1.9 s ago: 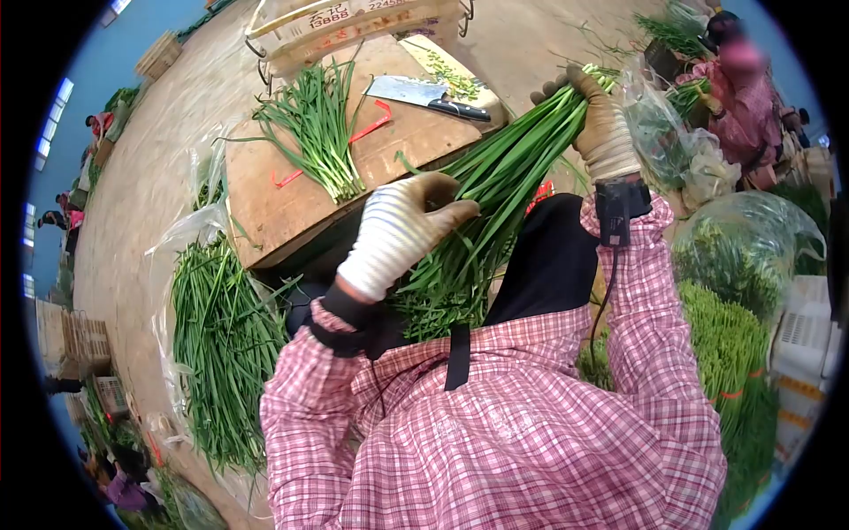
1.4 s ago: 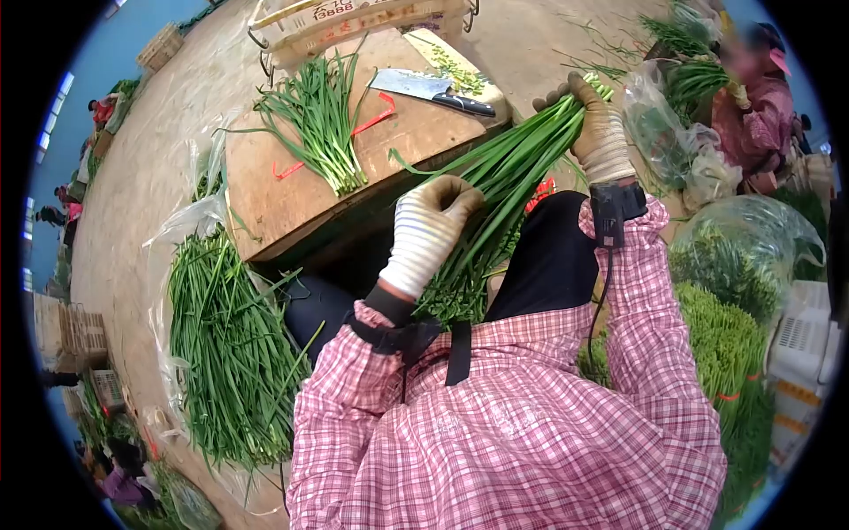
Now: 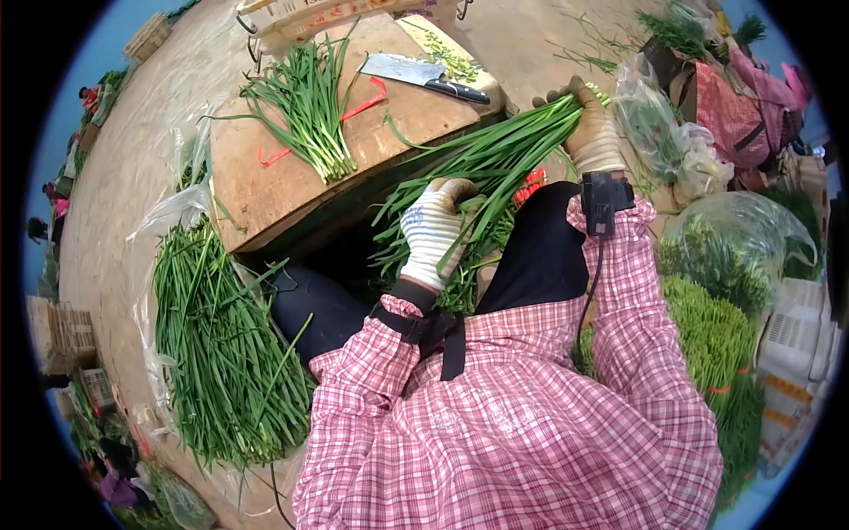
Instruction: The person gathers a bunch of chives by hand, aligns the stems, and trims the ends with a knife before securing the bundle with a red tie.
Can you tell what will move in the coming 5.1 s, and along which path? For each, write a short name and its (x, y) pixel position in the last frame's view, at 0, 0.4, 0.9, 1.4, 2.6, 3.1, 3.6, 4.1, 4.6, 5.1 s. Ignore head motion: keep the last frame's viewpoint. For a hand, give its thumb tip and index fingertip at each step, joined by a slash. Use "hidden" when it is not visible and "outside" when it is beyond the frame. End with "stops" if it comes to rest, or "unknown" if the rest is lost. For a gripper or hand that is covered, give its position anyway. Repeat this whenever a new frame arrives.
bunch of green chives: (494, 159) (488, 162) (492, 157) (492, 162) (500, 160) (569, 144) (146, 87) (270, 203) (288, 198) (306, 204)
left hand: (477, 199)/(471, 183) (448, 217)/(446, 204) (445, 204)/(443, 196) (442, 186)/(444, 182) (417, 203)/(408, 201) (367, 218)/(351, 194) (145, 238)/(241, 147) (311, 237)/(334, 220) (336, 231)/(341, 216) (340, 246)/(346, 230)
right hand: (575, 74)/(563, 84) (577, 84)/(568, 93) (587, 77)/(584, 90) (581, 86)/(577, 99) (614, 81)/(602, 93) (674, 37)/(657, 43) (240, 289)/(192, 285) (368, 275)/(329, 263) (387, 253)/(354, 225) (378, 236)/(374, 201)

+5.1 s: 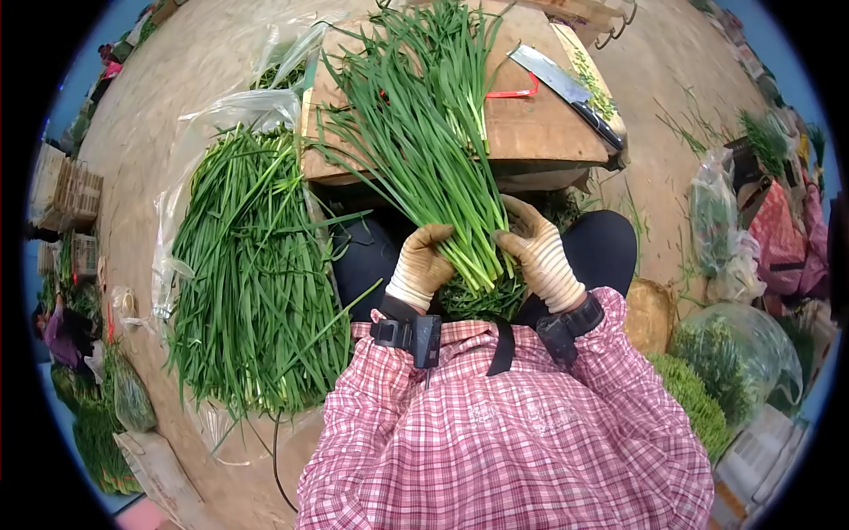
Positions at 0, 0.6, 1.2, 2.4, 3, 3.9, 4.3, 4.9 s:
bunch of green chives: (427, 166) (425, 155) (423, 162) (424, 165) (410, 15) (331, 106) (329, 103) (407, 27)
left hand: (446, 223)/(455, 208) (466, 214)/(470, 196) (473, 220)/(467, 202) (456, 211)/(455, 196) (451, 120)/(431, 79) (397, 123)/(383, 109) (407, 140)/(392, 130) (473, 87)/(467, 65)
right hand: (498, 233)/(500, 195) (498, 235)/(490, 203) (490, 186)/(480, 172) (479, 200)/(476, 198) (442, 59)/(430, 32) (429, 173)/(439, 177) (442, 188)/(447, 186) (437, 167)/(437, 142)

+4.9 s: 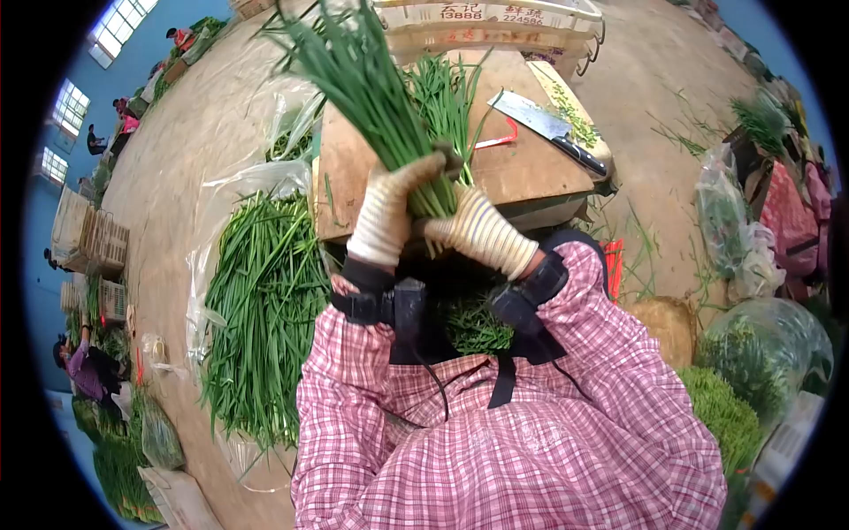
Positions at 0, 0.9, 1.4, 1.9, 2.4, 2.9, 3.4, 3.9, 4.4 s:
bunch of green chives: (378, 106) (413, 120) (417, 125) (418, 139) stops
left hand: (435, 153)/(433, 131) (438, 135)/(400, 104) (430, 147)/(422, 115) (289, 175)/(292, 164) (307, 237)/(288, 226) (198, 208)/(206, 206) (258, 196)/(238, 204) (274, 209)/(252, 206) (288, 222)/(253, 210)
right hand: (421, 224)/(420, 201) (415, 179)/(422, 192) (439, 188)/(446, 189) (461, 176)/(460, 177) (409, 238)/(408, 234) (336, 266)/(325, 254) (339, 282)/(339, 278) (347, 265)/(347, 264) (349, 271)/(349, 267)

